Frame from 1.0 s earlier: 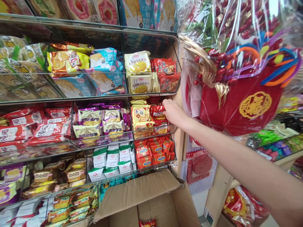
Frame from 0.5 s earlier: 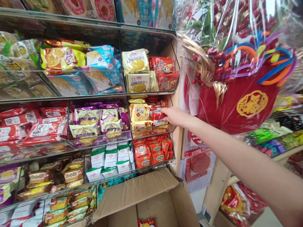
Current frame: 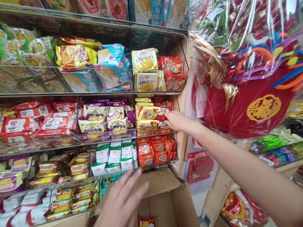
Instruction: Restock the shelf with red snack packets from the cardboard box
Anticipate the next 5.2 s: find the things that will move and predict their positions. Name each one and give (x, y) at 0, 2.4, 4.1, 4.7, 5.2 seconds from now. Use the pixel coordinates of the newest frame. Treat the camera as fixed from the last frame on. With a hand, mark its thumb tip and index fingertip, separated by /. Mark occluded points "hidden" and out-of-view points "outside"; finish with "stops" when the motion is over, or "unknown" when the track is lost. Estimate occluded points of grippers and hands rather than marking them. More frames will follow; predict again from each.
red snack packet: hidden outside (159, 100) (156, 100) (155, 100)
left hand: (139, 200)/(149, 183) (145, 218)/outside unknown
right hand: (165, 121)/(165, 120) (164, 216)/(168, 226) (164, 100)/(164, 101) (163, 98)/(163, 98) (161, 103)/(159, 103)

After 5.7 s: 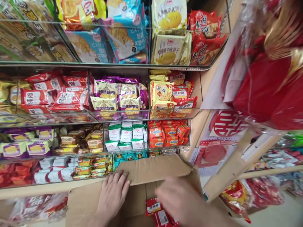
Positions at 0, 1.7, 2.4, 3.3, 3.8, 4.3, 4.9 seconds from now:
red snack packet: hidden (150, 195) (184, 161) (177, 79) (174, 77) (172, 77) (181, 77)
left hand: (129, 181)/(129, 174) (132, 183)/(136, 188) (142, 183)/(140, 170) (125, 179)/(127, 174) unknown
right hand: (162, 211)/(160, 207) (160, 206)/(154, 192) (192, 168)/(191, 165) (186, 77)/(185, 79) (185, 78)/(181, 78) (181, 82)/(177, 82) (165, 193)/(167, 194)

